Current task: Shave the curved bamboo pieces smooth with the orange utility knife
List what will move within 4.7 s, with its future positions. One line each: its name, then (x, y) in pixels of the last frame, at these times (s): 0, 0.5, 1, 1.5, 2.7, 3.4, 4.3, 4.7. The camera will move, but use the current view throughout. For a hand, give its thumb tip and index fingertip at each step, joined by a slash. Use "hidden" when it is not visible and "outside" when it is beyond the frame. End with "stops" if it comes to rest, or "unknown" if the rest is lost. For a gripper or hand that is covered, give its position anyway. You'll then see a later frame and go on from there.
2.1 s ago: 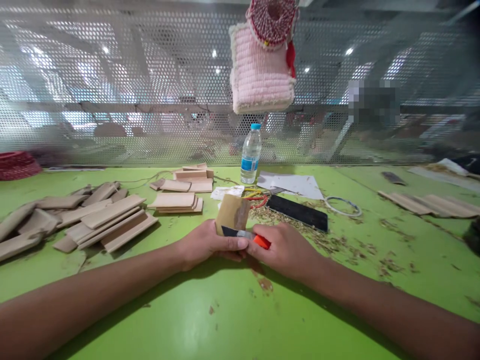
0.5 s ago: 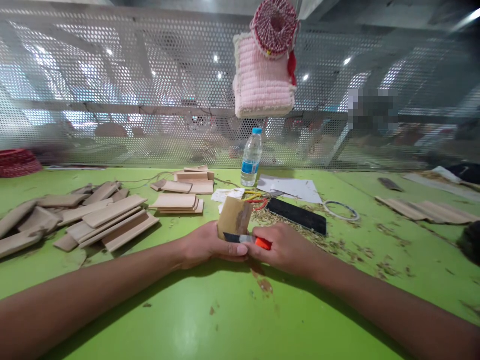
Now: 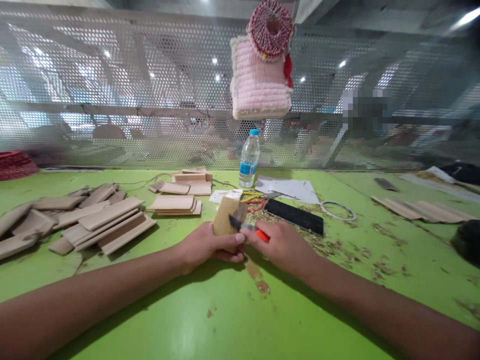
orange utility knife: (256, 231) (253, 238) (258, 223) (252, 233) (253, 235) (253, 229) (259, 222) (261, 222)
left hand: (247, 240)/(245, 242) (247, 245)/(246, 242) (247, 234)/(244, 240) (247, 236)/(243, 240) (247, 240)/(244, 243) (246, 234)/(244, 239) (241, 231)/(246, 228) (235, 220)/(245, 228)
right hand: (245, 231)/(264, 243) (239, 244)/(260, 250) (244, 224)/(265, 239) (241, 232)/(262, 241) (238, 239)/(260, 245) (240, 231)/(262, 241) (245, 221)/(268, 236) (248, 222)/(269, 239)

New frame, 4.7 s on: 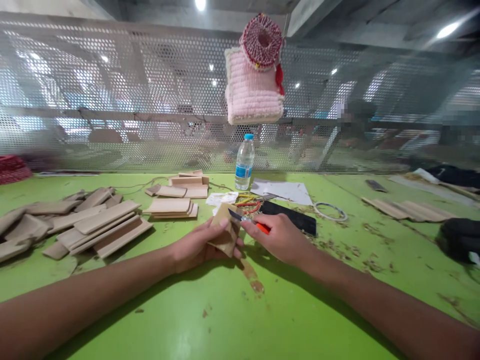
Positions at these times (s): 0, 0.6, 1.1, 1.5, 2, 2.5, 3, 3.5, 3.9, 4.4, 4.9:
orange utility knife: (256, 224) (249, 233) (243, 237) (247, 226) (244, 237) (243, 235) (250, 222) (246, 228) (245, 237) (245, 234) (246, 233)
left hand: (231, 223)/(241, 230) (236, 240)/(239, 237) (240, 244)/(241, 241) (238, 231)/(239, 241) (241, 242)/(238, 245) (239, 239)/(240, 244) (239, 231)/(238, 246) (240, 231)/(239, 244) (239, 241)/(239, 244) (241, 236)/(238, 245) (239, 246)/(239, 245)
right hand: (244, 224)/(264, 240) (236, 235)/(256, 247) (230, 242)/(243, 246) (235, 228)/(254, 241) (233, 239)/(252, 247) (231, 235)/(252, 246) (236, 224)/(256, 238) (235, 228)/(252, 242) (232, 240)/(252, 248) stops

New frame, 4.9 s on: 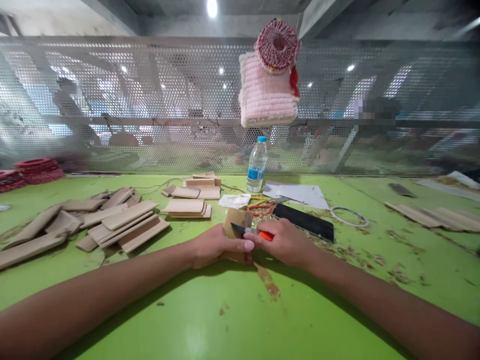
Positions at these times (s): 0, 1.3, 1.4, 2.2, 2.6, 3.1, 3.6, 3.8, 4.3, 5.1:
orange utility knife: (259, 234) (261, 230) (260, 233) (264, 223) (260, 234) (258, 233) (259, 235) (259, 229) (257, 229) (255, 227)
left hand: (255, 246)/(254, 246) (254, 235)/(253, 243) (255, 238)/(253, 245) (253, 230)/(252, 244) (255, 238)/(253, 244) (253, 233)/(252, 244) (254, 235)/(253, 245) (254, 229)/(251, 245) (252, 235)/(252, 242) (243, 225)/(245, 230)
right hand: (246, 238)/(267, 247) (250, 231)/(270, 243) (248, 235)/(268, 244) (252, 225)/(270, 240) (247, 236)/(268, 247) (246, 236)/(267, 247) (246, 237)/(268, 247) (249, 227)/(268, 241) (247, 228)/(262, 240) (248, 229)/(252, 238)

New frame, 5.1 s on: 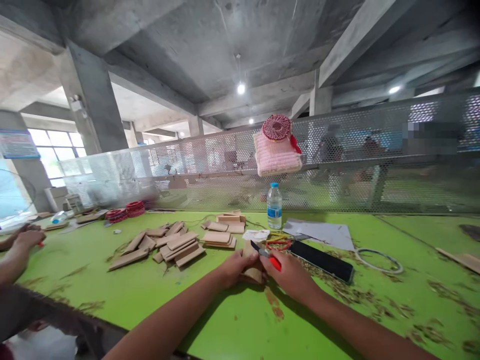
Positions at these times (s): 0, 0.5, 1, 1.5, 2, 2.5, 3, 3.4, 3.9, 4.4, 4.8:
orange utility knife: (270, 257) (269, 257) (272, 254) (270, 254) (274, 257) (274, 252) (275, 263) (271, 267) (266, 272) (266, 282) (266, 276)
left hand: (259, 253)/(263, 260) (263, 261)/(268, 266) (259, 264)/(268, 269) (260, 260)/(268, 265) (261, 267)/(267, 266) (245, 236)/(268, 258) (249, 235)/(266, 249) (250, 245)/(262, 247) (257, 250)/(265, 261) (265, 250)/(259, 273) (263, 247)/(259, 271)
right hand: (263, 257)/(269, 267) (266, 260)/(264, 253) (265, 259)/(269, 252) (265, 259)/(266, 251) (267, 259)/(271, 260) (272, 250)/(280, 268) (267, 265)/(282, 278) (264, 268)/(280, 281) (259, 274)/(274, 284) (260, 284)/(274, 293) (259, 277)/(275, 290)

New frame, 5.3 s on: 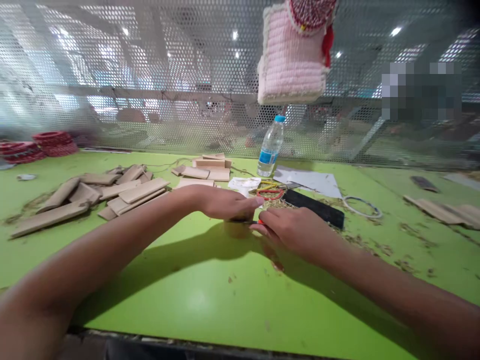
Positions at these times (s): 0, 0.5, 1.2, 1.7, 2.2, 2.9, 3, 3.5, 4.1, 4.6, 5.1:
orange utility knife: (259, 222) (264, 215) (259, 231) (263, 211) (262, 213) (259, 218) (260, 219) (261, 217) (259, 218) (255, 232) (265, 212)
left hand: (267, 204)/(248, 224) (268, 200)/(233, 217) (265, 203)/(231, 217) (260, 195)/(244, 214) (257, 194)/(245, 212) (260, 196)/(242, 218) (259, 196)/(238, 214) (259, 196)/(239, 214) (262, 196)/(237, 216) (257, 195)/(234, 210) (256, 195)/(238, 212)
right hand: (254, 227)/(268, 228) (258, 220)/(271, 222) (252, 235)/(266, 237) (256, 217)/(268, 223) (255, 219)/(267, 226) (252, 223)/(264, 227) (252, 226)/(265, 230) (254, 223)/(267, 228) (255, 224)/(267, 229) (251, 233)/(265, 236) (256, 218)/(268, 224)

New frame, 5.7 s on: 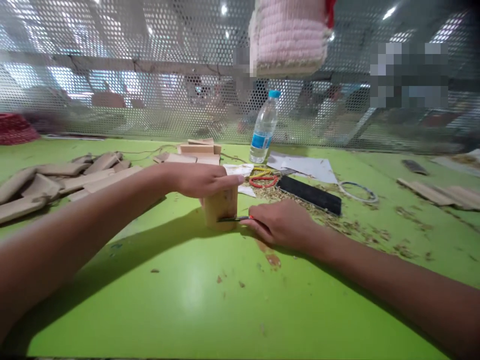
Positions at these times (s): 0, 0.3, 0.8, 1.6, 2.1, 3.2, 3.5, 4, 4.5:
orange utility knife: (249, 218) (253, 203) (247, 216) (254, 205) (251, 205) (251, 206) (244, 219) (244, 217) (252, 208)
left hand: (243, 181)/(219, 198) (246, 180)/(226, 202) (244, 181)/(219, 200) (246, 184)/(220, 201) (244, 180)/(221, 198) (242, 180)/(216, 199) (241, 179)/(214, 195) (239, 180)/(210, 194) (241, 182)/(212, 199)
right hand: (242, 222)/(255, 222) (242, 210)/(255, 214) (240, 221)/(254, 222) (246, 211)/(260, 216) (242, 211)/(257, 216) (244, 212)/(259, 217) (239, 221)/(255, 223) (239, 219)/(254, 220) (245, 213)/(257, 216)

